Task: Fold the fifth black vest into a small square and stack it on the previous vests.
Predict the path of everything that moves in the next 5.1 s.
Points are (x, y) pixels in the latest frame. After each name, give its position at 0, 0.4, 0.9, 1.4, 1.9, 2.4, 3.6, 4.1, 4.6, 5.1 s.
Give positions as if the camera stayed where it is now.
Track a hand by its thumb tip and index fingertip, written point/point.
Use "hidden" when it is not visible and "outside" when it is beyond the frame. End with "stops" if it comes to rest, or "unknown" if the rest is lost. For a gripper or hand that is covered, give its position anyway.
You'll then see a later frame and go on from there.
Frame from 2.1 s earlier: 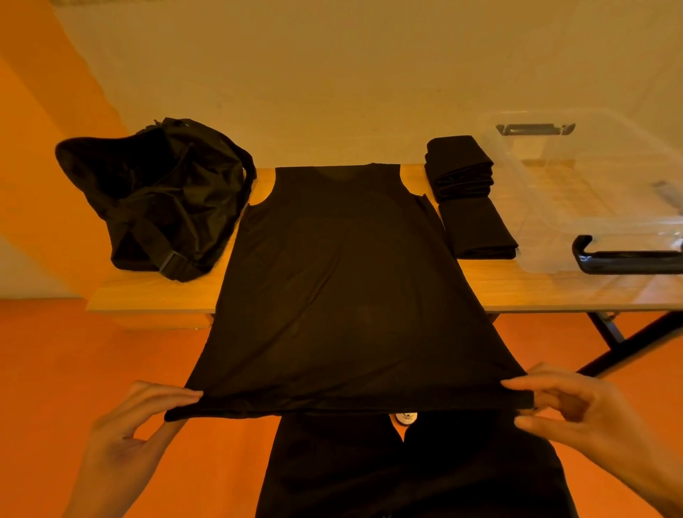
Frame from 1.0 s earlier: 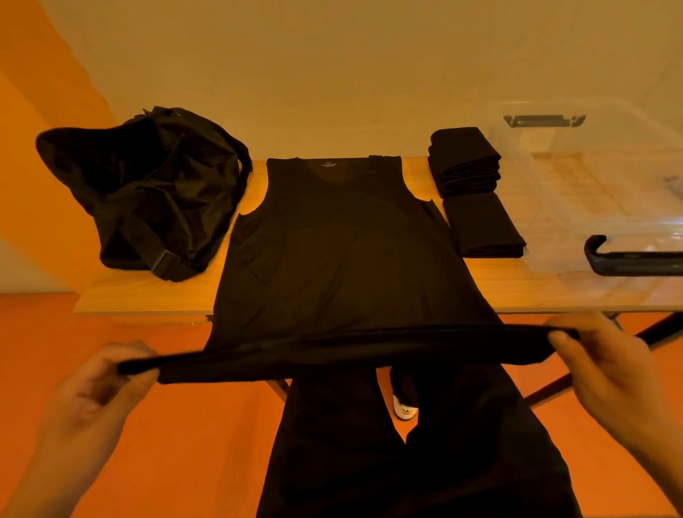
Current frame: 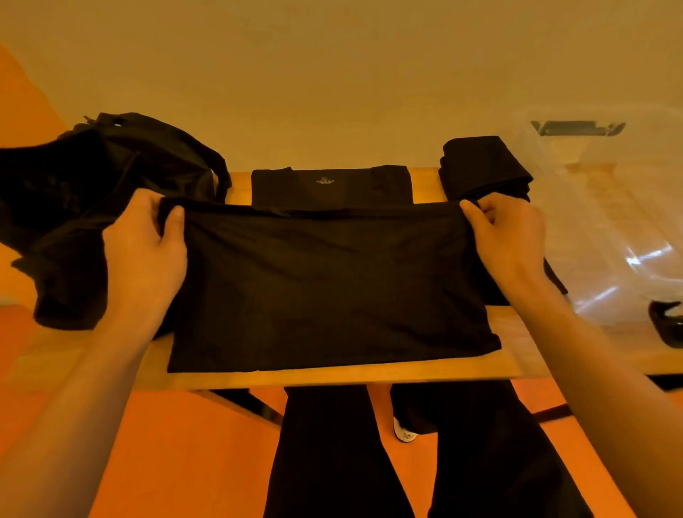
black sleeveless vest: (333, 278) (335, 271) (337, 270) (324, 279) (327, 280) (341, 282) (331, 302) (337, 296) (342, 300) (339, 290)
left hand: (175, 204)/(173, 206) (220, 197)/(209, 201) (286, 317)/(256, 276) (431, 274)/(417, 231) (423, 289)/(416, 241) (320, 272)/(301, 231) (255, 276)/(236, 244) (219, 232)/(219, 232) (217, 225)/(214, 225) (296, 288)/(273, 245)
right hand: (464, 200)/(468, 220) (438, 192)/(453, 211) (435, 355)/(449, 307) (419, 308)/(435, 271) (417, 261)/(433, 233) (372, 253)/(394, 222) (300, 244)/(309, 209) (344, 253)/(358, 221) (342, 253)/(357, 221) (374, 263)/(391, 230)

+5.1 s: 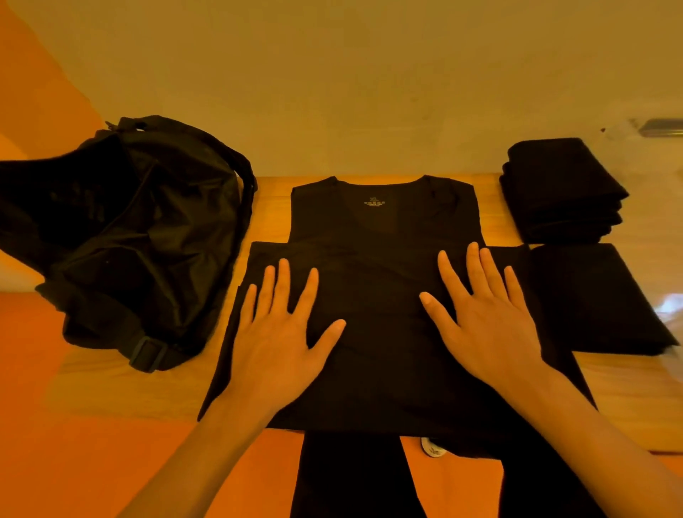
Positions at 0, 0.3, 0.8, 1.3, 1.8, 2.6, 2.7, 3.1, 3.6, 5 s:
black sleeveless vest: (384, 320) (382, 326) (383, 326) (383, 323) (385, 321) (384, 322) (384, 321) (384, 314) (379, 317) (369, 322)
left hand: (338, 318)/(312, 264) (323, 328)/(287, 277) (329, 318)/(298, 268) (292, 254)/(286, 231) (250, 254)/(261, 246) (243, 246)/(246, 235) (233, 241)/(239, 229) (225, 225)/(233, 216) (325, 317)/(288, 273) (336, 332)/(297, 287)
right hand: (427, 292)/(446, 250) (445, 300)/(461, 257) (441, 300)/(457, 256) (470, 252)/(473, 223) (512, 252)/(510, 234) (530, 233)/(529, 212) (535, 231)/(534, 209) (528, 220)/(534, 203) (426, 269)/(440, 231) (257, 237)/(264, 237)

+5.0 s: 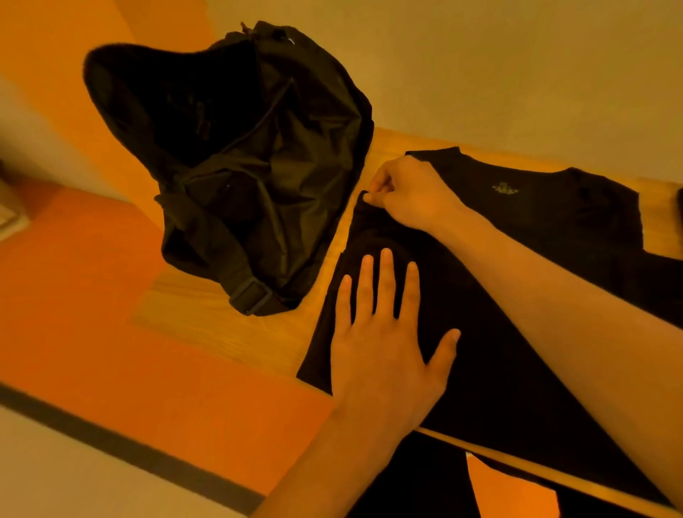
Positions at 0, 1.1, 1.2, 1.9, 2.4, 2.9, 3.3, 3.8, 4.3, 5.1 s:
black sleeveless vest: (486, 326) (497, 320) (480, 317) (477, 314) (513, 319) (512, 324) (512, 326) (470, 329) (475, 329) (477, 322)
left hand: (451, 328)/(409, 264) (438, 242)/(428, 211) (431, 211)/(422, 197) (423, 189)/(395, 194) (494, 293)/(462, 229) (612, 220)/(623, 187) (613, 197)/(614, 176) (444, 155)/(438, 145) (454, 146)/(449, 143) (454, 138)/(448, 144)
right hand: (365, 195)/(373, 197) (538, 215)/(536, 205) (536, 224)/(536, 211) (543, 216)/(538, 212) (599, 323)/(629, 288) (611, 368)/(636, 321) (623, 336)/(637, 300) (581, 183)/(597, 186) (585, 170)/(588, 179) (584, 151)/(590, 160)

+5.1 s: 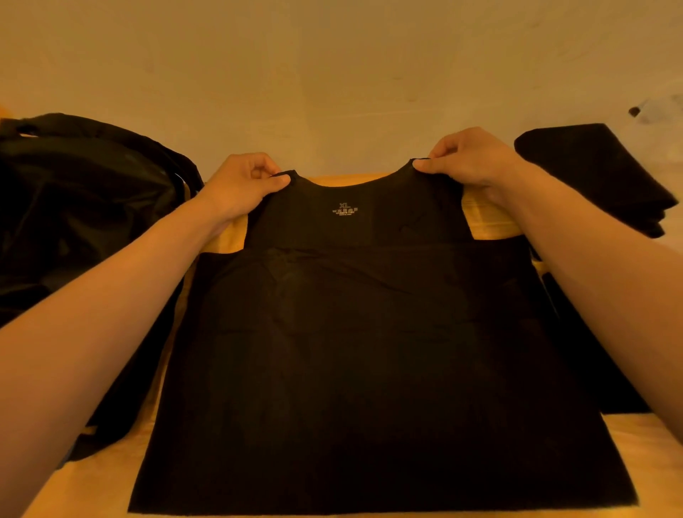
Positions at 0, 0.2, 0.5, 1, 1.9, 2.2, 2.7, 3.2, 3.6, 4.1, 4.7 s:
black sleeveless vest: (368, 352) (369, 349) (368, 341) (376, 375) (374, 363) (371, 363) (368, 361) (367, 363) (372, 369) (365, 358) (364, 361)
left hand: (290, 177)/(287, 183) (292, 174)/(288, 179) (282, 160)/(277, 163) (278, 295)/(280, 278) (335, 273)/(318, 219) (321, 307)/(299, 246) (308, 294)/(285, 240) (355, 310)/(322, 249) (372, 312)/(323, 247) (466, 407)/(415, 324) (642, 514)/(596, 397)
right hand: (412, 160)/(422, 166) (413, 153)/(424, 160) (420, 152)/(430, 151) (447, 279)/(460, 262) (384, 261)/(389, 217) (410, 260)/(417, 217) (390, 264)/(400, 220) (451, 295)/(471, 245) (453, 291)/(487, 236) (451, 285)/(466, 241) (425, 218)/(421, 186)

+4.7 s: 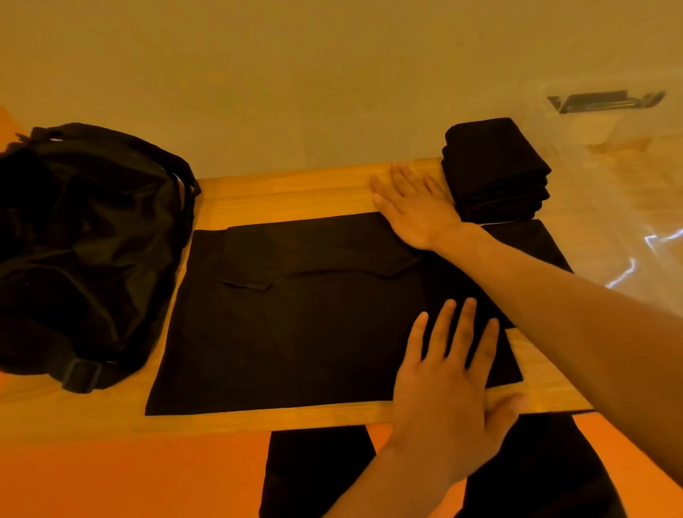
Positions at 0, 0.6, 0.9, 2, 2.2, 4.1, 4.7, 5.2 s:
black sleeveless vest: (331, 310) (337, 309) (331, 319) (311, 316) (325, 309) (320, 353) (318, 315) (319, 307)
left hand: (524, 387)/(498, 314) (518, 395)/(483, 322) (303, 347)/(262, 306) (253, 365)/(203, 327) (271, 373)/(231, 318) (109, 395)/(117, 368) (160, 289)/(160, 289) (165, 276)/(157, 274)
right hand: (377, 197)/(375, 173) (365, 215)/(373, 184) (236, 228)/(230, 196) (251, 211)/(264, 183) (378, 246)/(392, 206) (504, 330)/(494, 312) (466, 248)/(461, 238) (450, 236)/(451, 228)

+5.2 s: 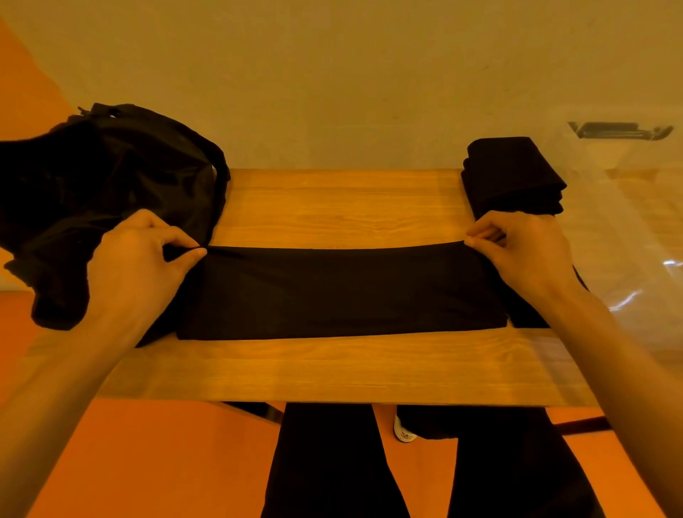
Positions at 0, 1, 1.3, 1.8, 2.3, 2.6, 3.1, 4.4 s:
black sleeveless vest: (341, 292) (345, 291) (345, 292) (359, 300) (365, 306) (383, 296) (387, 296) (395, 278)
left hand: (203, 248)/(196, 246) (295, 297)/(265, 249) (284, 295)/(255, 246) (307, 261)/(293, 222) (321, 260)/(280, 222) (351, 234)/(334, 198) (381, 234)/(351, 195) (423, 210)/(411, 171)
right hand: (468, 237)/(469, 230) (385, 281)/(393, 241) (410, 278)/(424, 237) (408, 323)/(431, 268) (415, 363)/(400, 296) (398, 344)/(406, 291) (399, 387)/(368, 325) (377, 402)/(351, 324)

